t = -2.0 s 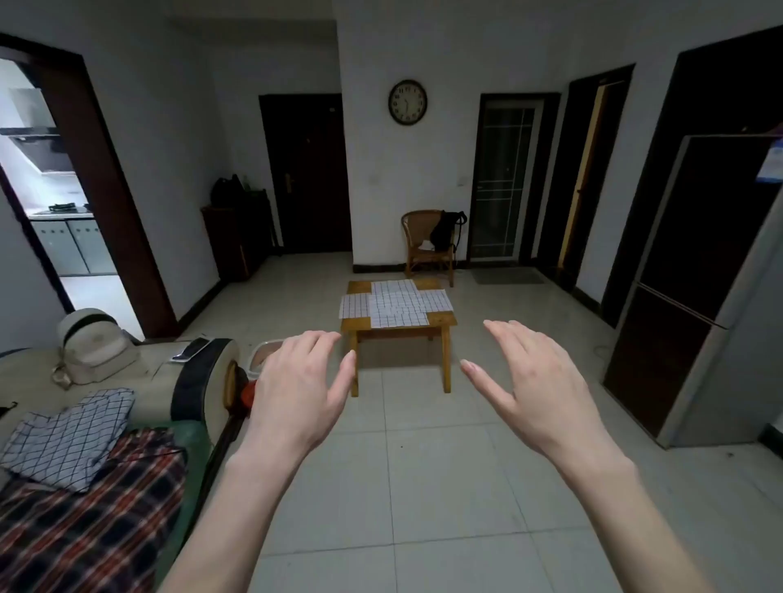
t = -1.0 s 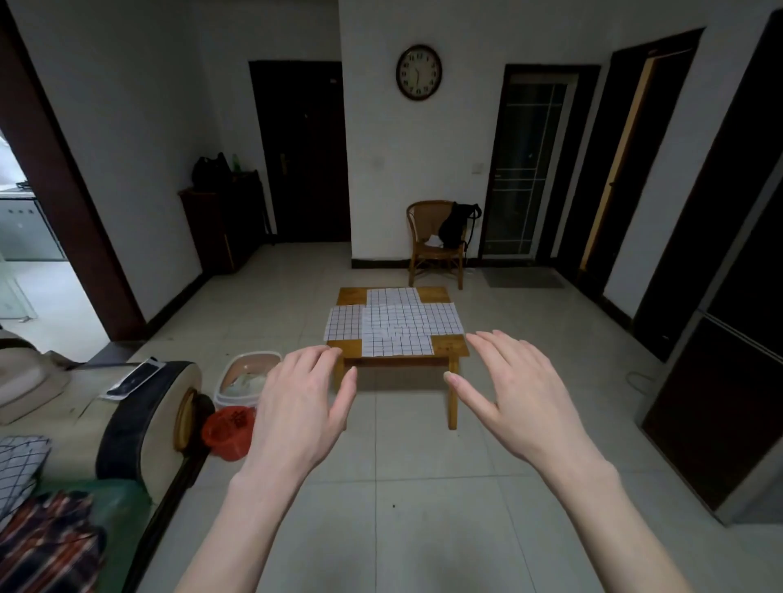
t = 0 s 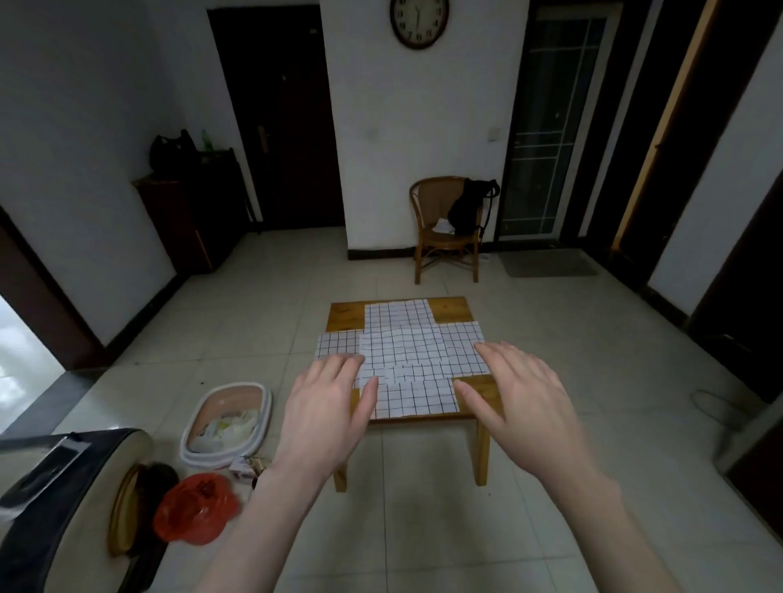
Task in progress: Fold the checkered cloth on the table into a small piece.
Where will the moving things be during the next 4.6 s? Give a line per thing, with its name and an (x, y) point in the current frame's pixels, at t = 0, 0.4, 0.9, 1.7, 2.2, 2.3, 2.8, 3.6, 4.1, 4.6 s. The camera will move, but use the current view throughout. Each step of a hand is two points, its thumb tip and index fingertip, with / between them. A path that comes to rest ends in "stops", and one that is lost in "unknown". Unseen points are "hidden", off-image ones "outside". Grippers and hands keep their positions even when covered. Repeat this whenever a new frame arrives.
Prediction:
white checkered cloth: (404, 335) (404, 335) (404, 335) (404, 335) (404, 335) (404, 335) (404, 335) (404, 335) (401, 333) (397, 315)
left hand: (372, 377)/(361, 363) (386, 299)/(376, 295) (382, 273)/(376, 272) (379, 281)/(376, 281) (385, 316)/(383, 314) (388, 323)/(385, 319) (388, 333)/(385, 329) (389, 335)/(387, 329) (390, 330)/(388, 326) (385, 312)/(385, 311)
right hand: (460, 382)/(476, 347) (451, 292)/(461, 287) (432, 267)/(440, 256) (410, 278)/(416, 275) (407, 313)/(411, 309) (406, 318)/(410, 314) (406, 330)/(407, 323) (405, 331)/(405, 328) (405, 329)/(406, 327) (406, 307)/(406, 308)

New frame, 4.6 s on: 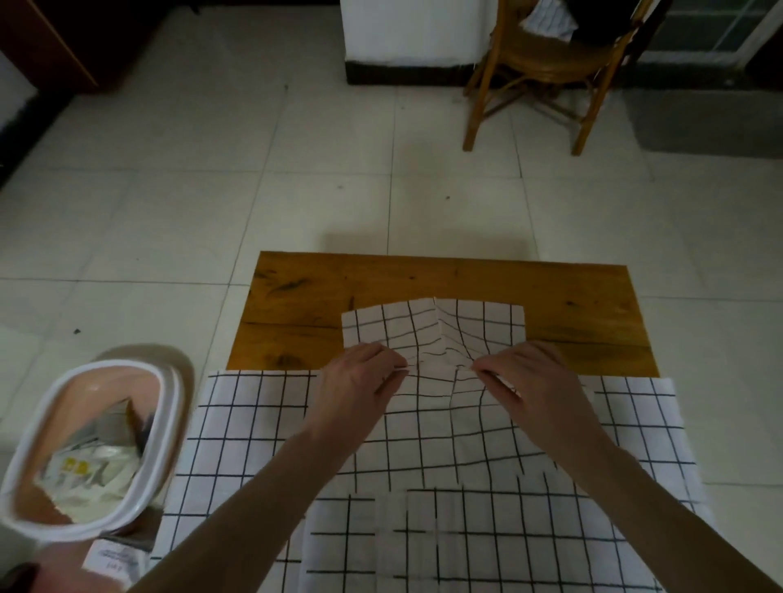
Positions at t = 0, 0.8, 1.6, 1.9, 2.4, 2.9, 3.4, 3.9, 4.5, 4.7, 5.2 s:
white checkered cloth: (440, 379) (445, 327) (443, 416) (444, 424) (458, 432) (457, 432) (458, 433) (457, 433) (459, 432) (455, 432) (415, 413)
left hand: (401, 372)/(401, 367) (324, 324)/(332, 319) (331, 495)/(341, 484) (399, 491)/(401, 452) (438, 497)/(428, 446) (436, 483)/(428, 434) (438, 486)/(427, 432) (465, 507)/(460, 459) (470, 511)/(462, 463) (472, 515)/(466, 459) (367, 459)/(372, 440)
right hand: (481, 374)/(477, 365) (578, 342)/(571, 323) (547, 503)/(540, 479) (501, 479)/(497, 445) (476, 495)/(498, 451) (465, 472)/(481, 426) (493, 476)/(514, 430) (548, 492)/(598, 466) (550, 476)/(553, 486) (538, 467)/(533, 485) (407, 451)/(406, 443)

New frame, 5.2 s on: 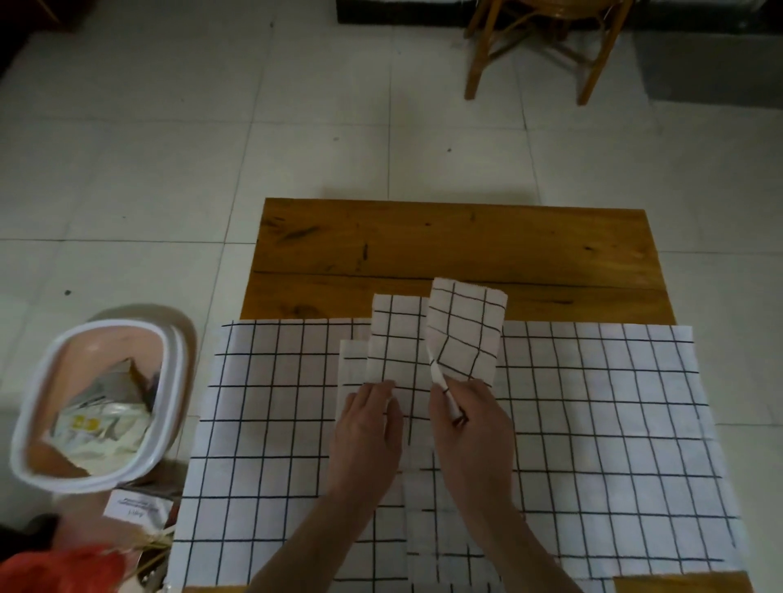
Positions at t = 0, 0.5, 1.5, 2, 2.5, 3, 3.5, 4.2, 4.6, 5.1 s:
white checkered cloth: (440, 355) (420, 367) (415, 371) (413, 372) (460, 346) (473, 368) stops
left hand: (393, 400)/(396, 383) (377, 386)/(386, 390) (449, 442)/(449, 419) (459, 449)/(454, 413) (460, 442)/(446, 403) (458, 467)/(446, 421) (452, 472)/(442, 421) (427, 462)/(424, 417) (434, 454)/(420, 416) (475, 458)/(465, 416)
right hand: (437, 390)/(434, 383) (371, 425)/(382, 391) (455, 336)/(474, 317) (449, 322)/(466, 309) (514, 335)/(524, 327) (554, 407)/(555, 399) (455, 473)/(464, 423) (517, 464)/(540, 418) (527, 441)/(539, 412) (523, 407)/(553, 395)

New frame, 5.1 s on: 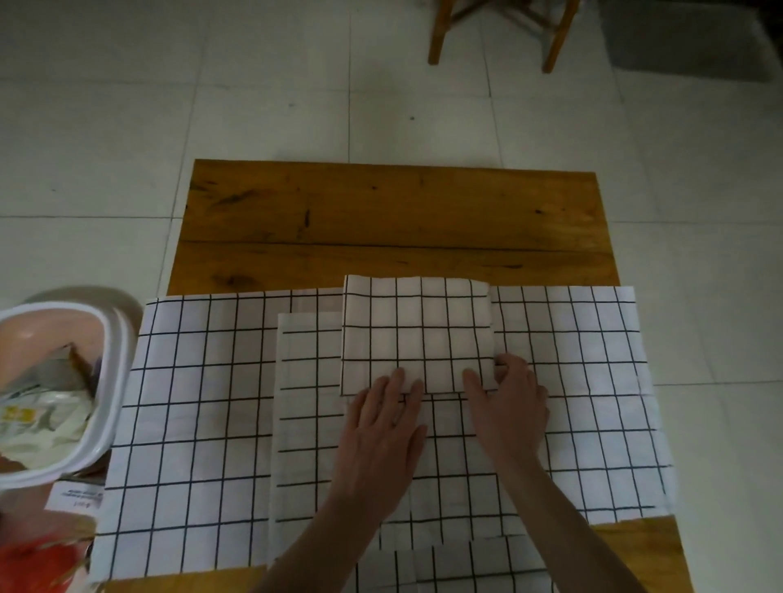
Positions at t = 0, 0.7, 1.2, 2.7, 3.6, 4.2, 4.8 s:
white checkered cloth: (418, 334) (417, 333) (384, 327) (410, 331) (406, 337) stops
left hand: (419, 425)/(410, 384) (424, 430)/(415, 385) (353, 400)/(349, 372) (383, 414)/(361, 370) (380, 417)/(374, 379) (375, 420)/(373, 377) (378, 368)/(338, 358)
right hand: (468, 372)/(499, 359) (468, 364)/(466, 367) (390, 369)/(390, 360) (419, 352)/(417, 354) (394, 423)/(400, 376) (444, 419)/(462, 372) (449, 370)/(477, 333)

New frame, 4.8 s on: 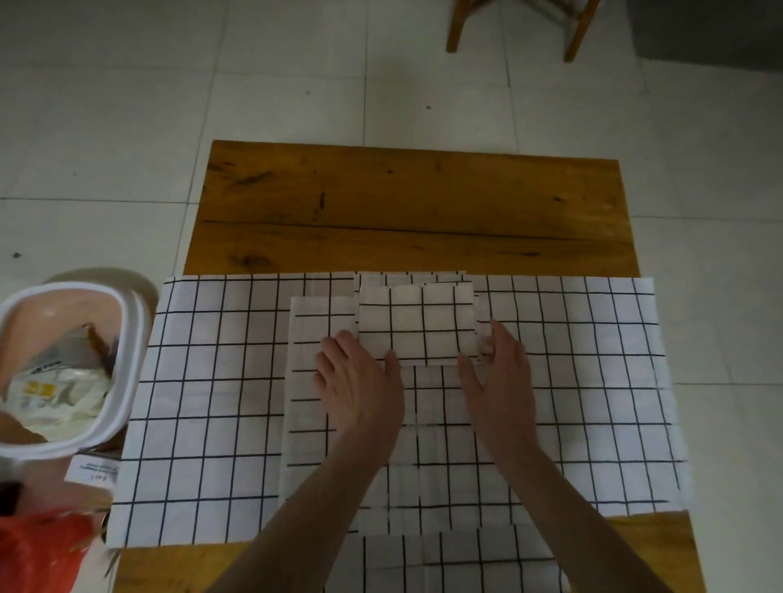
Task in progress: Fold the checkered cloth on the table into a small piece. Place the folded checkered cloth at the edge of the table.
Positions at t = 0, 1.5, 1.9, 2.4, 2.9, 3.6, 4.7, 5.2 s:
white checkered cloth: (417, 324) (495, 357) (777, 579) hidden hidden outside outside outside
left hand: (389, 351)/(350, 340) (439, 335)/(425, 324) (668, 468)/(666, 445) unknown
right hand: (461, 355)/(491, 319) (544, 327)/(539, 339) outside unknown

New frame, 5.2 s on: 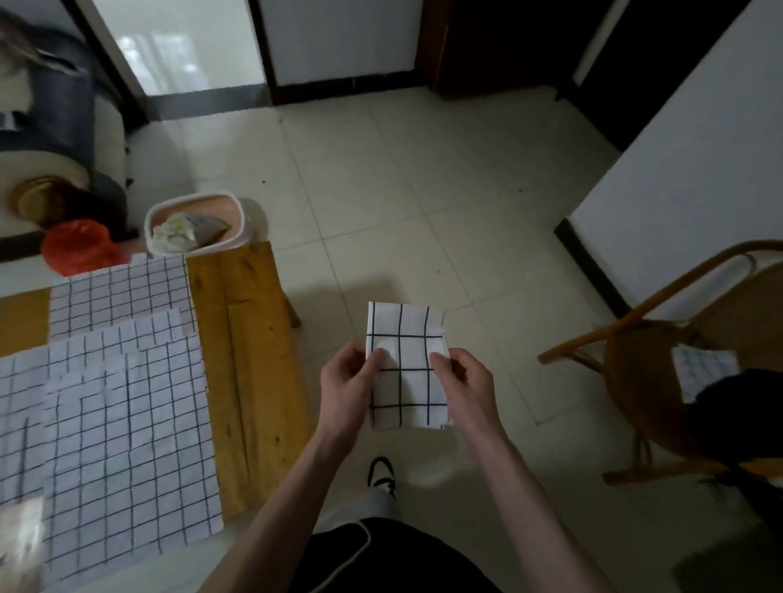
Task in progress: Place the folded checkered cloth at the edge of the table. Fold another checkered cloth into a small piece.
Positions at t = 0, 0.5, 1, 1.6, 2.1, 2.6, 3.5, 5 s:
white checkered cloth: (407, 366) (350, 288) (285, 298) (264, 404) (264, 452) (271, 454) stops
left hand: (382, 354)/(386, 358) (322, 287)/(324, 287) (258, 310)/(258, 308) (256, 438)/(250, 435) (263, 485)/(253, 488) (272, 485)/(262, 489) (250, 474)/(234, 481) outside
right hand: (434, 355)/(445, 380) (365, 264)/(380, 281) (297, 272)/(296, 275) (251, 376)/(251, 377) (251, 429)/(250, 431) (264, 439)/(255, 438) (249, 419)/(233, 410) outside

